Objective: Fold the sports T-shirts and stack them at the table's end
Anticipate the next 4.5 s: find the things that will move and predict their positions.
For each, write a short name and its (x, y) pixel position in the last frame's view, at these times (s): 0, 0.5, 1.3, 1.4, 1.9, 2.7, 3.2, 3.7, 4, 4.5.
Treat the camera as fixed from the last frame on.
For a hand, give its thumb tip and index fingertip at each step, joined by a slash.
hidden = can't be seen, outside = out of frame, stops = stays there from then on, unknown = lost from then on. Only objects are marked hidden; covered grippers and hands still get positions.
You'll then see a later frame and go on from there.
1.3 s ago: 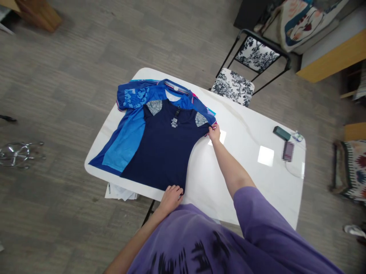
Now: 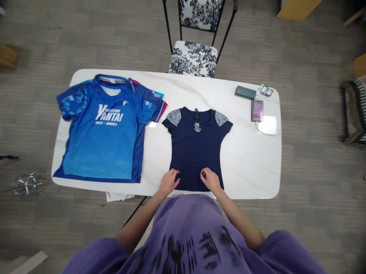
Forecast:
navy T-shirt with grey shoulders: (196, 148) (191, 150) (186, 150) (186, 150) (202, 153) (208, 154) (210, 157) (206, 154) (198, 151) (195, 156)
left hand: (178, 179)/(180, 174) (158, 129)/(156, 125) (154, 123)/(154, 122) (156, 121)/(154, 121) (198, 115)/(196, 115) (222, 130)/(223, 128) (234, 136)/(230, 133) (211, 121)/(210, 119) (189, 132)/(189, 127) (201, 157)/(203, 148)
right hand: (202, 175)/(201, 174) (165, 186)/(167, 186) (160, 192)/(159, 191) (160, 194)/(159, 193) (194, 200)/(193, 198) (219, 191)/(218, 189) (227, 191)/(227, 190) (215, 201)/(213, 200) (195, 196)/(194, 194) (200, 190)/(201, 183)

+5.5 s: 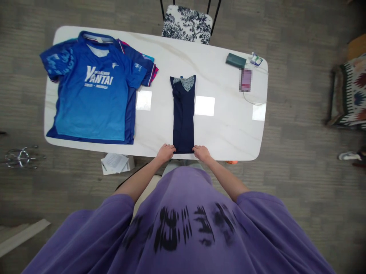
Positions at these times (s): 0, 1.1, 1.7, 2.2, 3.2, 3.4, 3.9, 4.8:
navy T-shirt with grey shoulders: (184, 116) (175, 118) (182, 105) (181, 106) (225, 122) (240, 125) (250, 126) (239, 118)
left hand: (173, 154)/(176, 153) (159, 140)/(163, 140) (175, 91)/(173, 84) (180, 106)/(178, 97) (166, 156)/(165, 147) (182, 155)/(180, 149) (185, 154)/(182, 149) (109, 135)/(108, 133)
right hand: (197, 152)/(193, 151) (191, 143)/(188, 142) (191, 88)/(192, 83) (181, 98)/(183, 89) (222, 120)/(226, 111) (239, 123)/(243, 115) (245, 123)/(251, 115) (141, 96)/(143, 98)

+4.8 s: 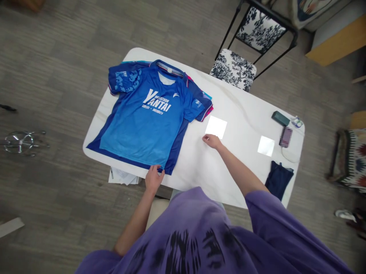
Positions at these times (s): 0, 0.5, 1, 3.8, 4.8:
blue Yantai Marathon T-shirt: (148, 119) (149, 120) (150, 117) (219, 150) (217, 153)
left hand: (163, 170)/(161, 167) (158, 166)/(158, 164) (162, 165)/(162, 163) (232, 177)/(231, 166) (247, 129)/(245, 119)
right hand: (204, 139)/(203, 140) (199, 107)/(202, 106) (201, 104)/(203, 105) unknown

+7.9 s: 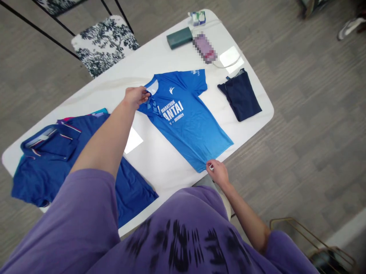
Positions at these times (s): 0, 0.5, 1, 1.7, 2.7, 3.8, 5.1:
blue Yantai Marathon T-shirt: (186, 120) (192, 117) (198, 114) (200, 116) (181, 127) (184, 130) (185, 144)
right hand: (208, 166)/(206, 165) (208, 158)/(207, 155) (236, 138)/(234, 137) (239, 138)/(237, 138) (210, 153)/(208, 148) (230, 155)/(225, 157) (229, 171)/(226, 170)

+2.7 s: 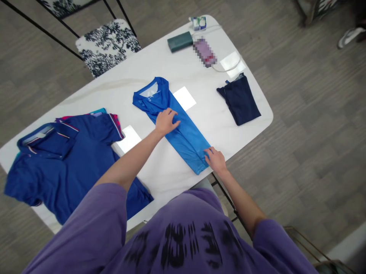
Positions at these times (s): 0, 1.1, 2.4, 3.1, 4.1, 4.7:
blue Yantai Marathon T-shirt: (178, 129) (178, 129) (181, 139) (170, 130) (170, 121) (170, 122)
left hand: (178, 122)/(177, 115) (201, 183)/(203, 179) (199, 193)/(200, 191) (147, 151)/(149, 149) (146, 111)/(141, 110) (148, 123)/(145, 123)
right hand: (207, 156)/(205, 151) (227, 160)/(223, 161) (225, 175)/(223, 174) (189, 122)/(187, 121) (170, 95)/(171, 90) (183, 103)/(182, 101)

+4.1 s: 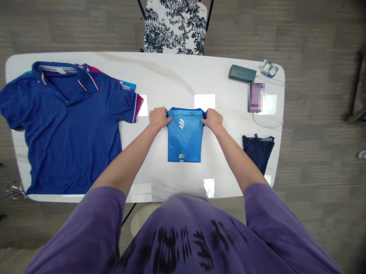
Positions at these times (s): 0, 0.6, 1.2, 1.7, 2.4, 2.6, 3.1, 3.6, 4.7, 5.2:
blue Yantai Marathon T-shirt: (185, 135) (187, 150) (260, 231) (266, 165) (263, 172) (255, 155) stops
dark blue polo shirt with striped trim: (71, 131) (71, 131) (71, 131) (71, 131) (71, 131) (71, 131) (80, 139) (88, 135) (85, 135) (96, 138)
left hand: (172, 119)/(168, 114) (170, 154)/(168, 150) (264, 268)/(254, 259) (265, 160)/(263, 153) (167, 203)/(163, 197) (127, 203)/(125, 198) (103, 200)/(102, 196) (97, 200)/(102, 196) (94, 207)/(100, 205) (122, 209)/(125, 209)
right hand: (203, 119)/(206, 115) (212, 151)/(212, 148) (320, 265)/(320, 260) (291, 166)/(295, 156) (250, 177)/(251, 165) (214, 182)/(214, 176) (121, 140)/(125, 139) (112, 102)/(116, 99) (121, 96)/(123, 94) (151, 100)/(153, 98)

